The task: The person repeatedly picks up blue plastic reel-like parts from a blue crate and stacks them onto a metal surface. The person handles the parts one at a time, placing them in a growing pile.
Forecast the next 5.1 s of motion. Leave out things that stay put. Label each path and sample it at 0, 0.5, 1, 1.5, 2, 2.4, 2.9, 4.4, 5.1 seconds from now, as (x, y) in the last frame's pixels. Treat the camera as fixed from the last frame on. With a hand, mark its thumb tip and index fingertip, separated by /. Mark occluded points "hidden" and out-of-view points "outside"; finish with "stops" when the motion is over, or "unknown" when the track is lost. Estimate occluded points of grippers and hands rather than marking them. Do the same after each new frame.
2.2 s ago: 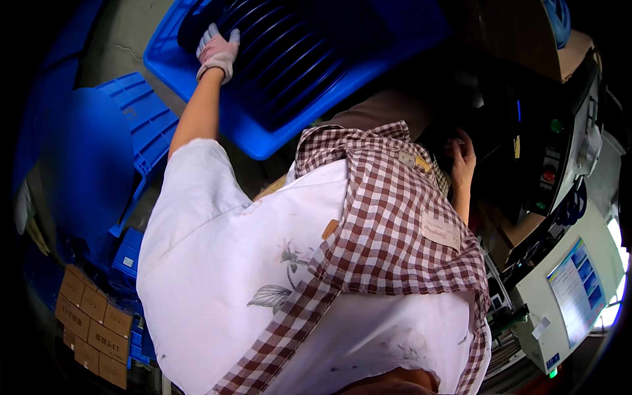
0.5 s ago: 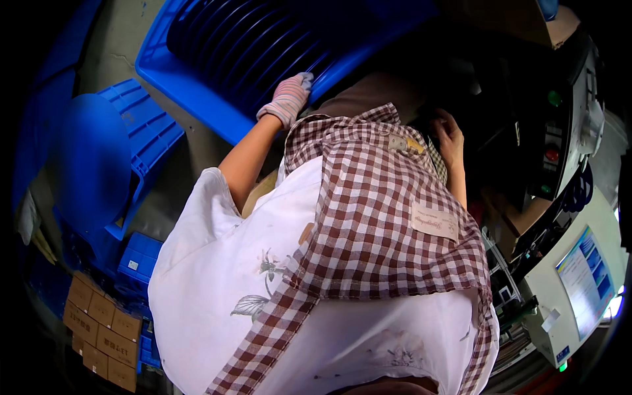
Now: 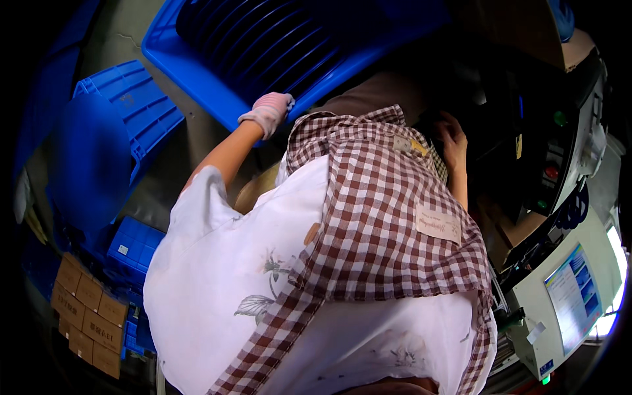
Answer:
blue plastic reel half: hidden hidden hidden hidden hidden hidden (551, 149) (525, 134) (533, 79)
blue plastic reel half: hidden hidden (449, 252) (449, 252) (449, 252) (439, 236) (459, 263) (514, 178) (532, 146)
left hand: (287, 104)/(287, 106) (286, 86)/(286, 86) (295, 70)/(294, 69) unknown
right hand: (440, 124)/(440, 113) (435, 120)/(436, 108) (437, 130)/(441, 119) (491, 200)/(498, 192) (475, 286)/(476, 283) (429, 232)/(434, 244) (456, 255)/(464, 263) (506, 176)/(530, 143) (556, 167)/(578, 158)

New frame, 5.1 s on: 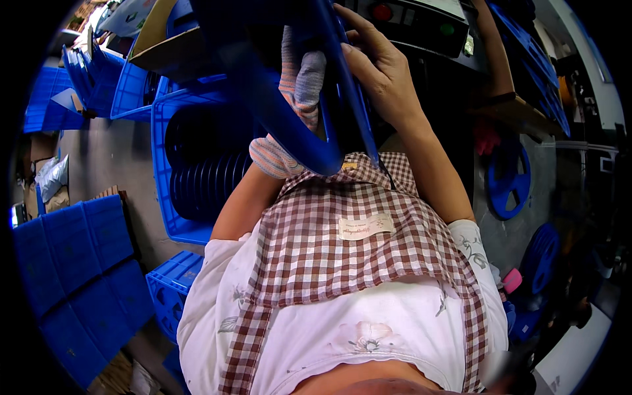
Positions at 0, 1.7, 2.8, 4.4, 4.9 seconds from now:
blue plastic reel half: (272, 64) outside outside outside (151, 161)
blue plastic reel half: (343, 69) outside outside outside (144, 157)
blue plastic reel half: (508, 178) (508, 178) (508, 178) (566, 182) (523, 81)
left hand: (332, 65)/(310, 27) outside (297, 19)/outside outside (100, 153)/(98, 142)

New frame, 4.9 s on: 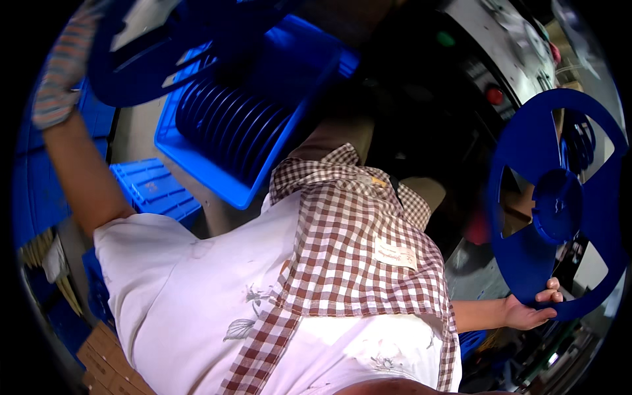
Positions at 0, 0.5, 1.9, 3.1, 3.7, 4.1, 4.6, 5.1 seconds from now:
blue plastic reel half: (183, 41) (207, 65) hidden hidden hidden hidden hidden hidden
blue plastic reel half: (180, 30) (210, 56) hidden hidden hidden hidden hidden hidden
blue plastic reel half: (558, 205) (550, 186) (377, 139) (420, 116) (411, 160) (400, 187) (500, 127) (505, 116)
blue plastic reel half: hidden hidden hidden outside hidden outside (376, 51) (482, 182)
left hand: outside (179, 23)/(186, 15) (332, 45)/(356, 49) outside unknown
right hand: (554, 315)/(558, 295) (561, 298)/(562, 277) (452, 229)/(455, 213) (412, 147)/(386, 81) (503, 229)/(425, 173) (439, 265)/(410, 214) (437, 273)/(502, 233) (478, 157)/(447, 132)

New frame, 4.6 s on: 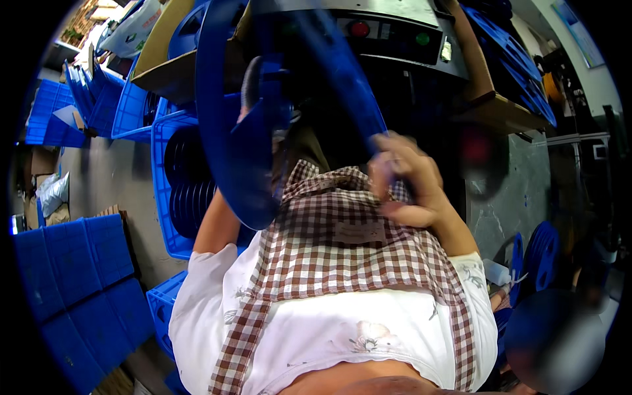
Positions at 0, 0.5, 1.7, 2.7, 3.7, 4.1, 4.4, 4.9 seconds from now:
blue plastic reel half: (344, 74) (389, 53) (418, 53) (380, 61) outside outside outside outside
blue plastic reel half: (242, 109) (388, 120) (324, 67) (299, 80) outside outside outside outside
left hand: (283, 139)/(260, 90) (362, 105)/(375, 75) (334, 104)/(324, 58) (307, 70)/(319, 54) outside outside (290, 30)/(267, 3) (291, 54)/(272, 30)
right hand: (381, 212)/(382, 140) (375, 103)/(351, 107) (392, 32)/(392, 10) (348, 52)/(354, 20) outside outside (466, 44)/(487, 26) (456, 45)/(469, 33)

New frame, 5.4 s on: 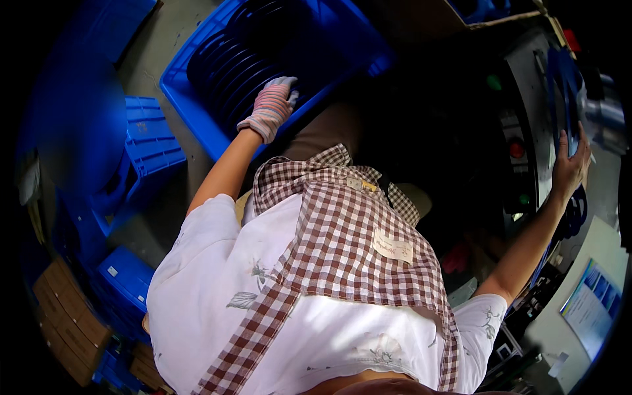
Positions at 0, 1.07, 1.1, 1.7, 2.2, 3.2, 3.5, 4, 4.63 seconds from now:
blue plastic reel half: (571, 99) (571, 99) (571, 99) (578, 110) (578, 96) (263, 40) (257, 37) hidden hidden
blue plastic reel half: (557, 101) (557, 101) (557, 101) (568, 114) (570, 95) (267, 49) (260, 46) hidden hidden
blue plastic reel half: (587, 293) (587, 293) (587, 293) (587, 293) (587, 293) (587, 293) (587, 293) (587, 293) (554, 226)
left hand: (293, 92)/(295, 79) (276, 134)/(276, 137) (276, 133)/(275, 136) (275, 138)/(274, 137) (274, 143)/(273, 140) (285, 151)/(285, 148) (287, 155)/(286, 149) (315, 101)/(326, 93) (388, 74)/(401, 74)
right hand: (568, 132)/(580, 124) (577, 145)/(584, 140) (577, 146)/(584, 141) (584, 165)/(587, 155) (578, 148)/(581, 131) (287, 25)/(280, 25) (287, 27)/(271, 13) (414, 151)/(422, 136) (547, 228)/(551, 239)

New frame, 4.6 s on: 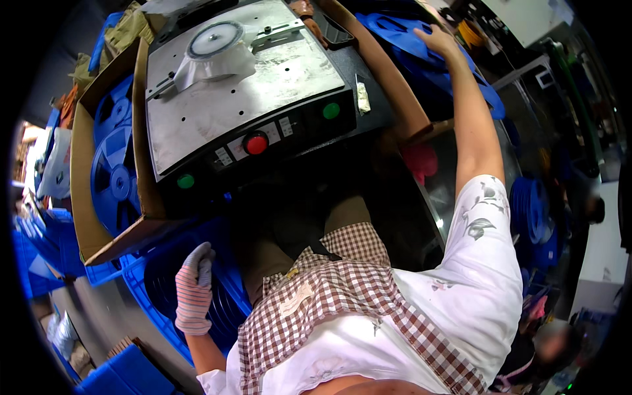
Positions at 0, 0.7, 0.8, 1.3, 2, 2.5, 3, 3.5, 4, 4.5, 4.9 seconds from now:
blue plastic reel half: (410, 38) (393, 93) (357, 117) (392, 148) (410, 150) (243, 196) (322, 171) (272, 220) (294, 188) (256, 184) (225, 47)
blue plastic reel half: (120, 182) (120, 182) (120, 182) (120, 182) (108, 149) (271, 204) (272, 192) (210, 238) (225, 230) (218, 227) (228, 74)
left hand: (208, 261)/(208, 246) (312, 188)/(304, 142) (311, 200)/(315, 167) (124, 176)/(114, 169) (113, 158)/(92, 165) (239, 225)/(264, 207) (290, 216)/(253, 165) (245, 220)/(211, 179) (243, 222)/(213, 179) (253, 226)/(238, 194) (151, 114)/(160, 92)
right hand: (419, 32)/(436, 25) (410, 148)/(429, 113) (398, 179)/(426, 133) (389, 178)/(379, 159) (418, 184)/(392, 161) (316, 173)/(253, 199) (283, 181)/(275, 132) (257, 210)/(246, 152) (263, 201)/(256, 148) (282, 224)/(258, 147) (245, 36)/(240, 3)

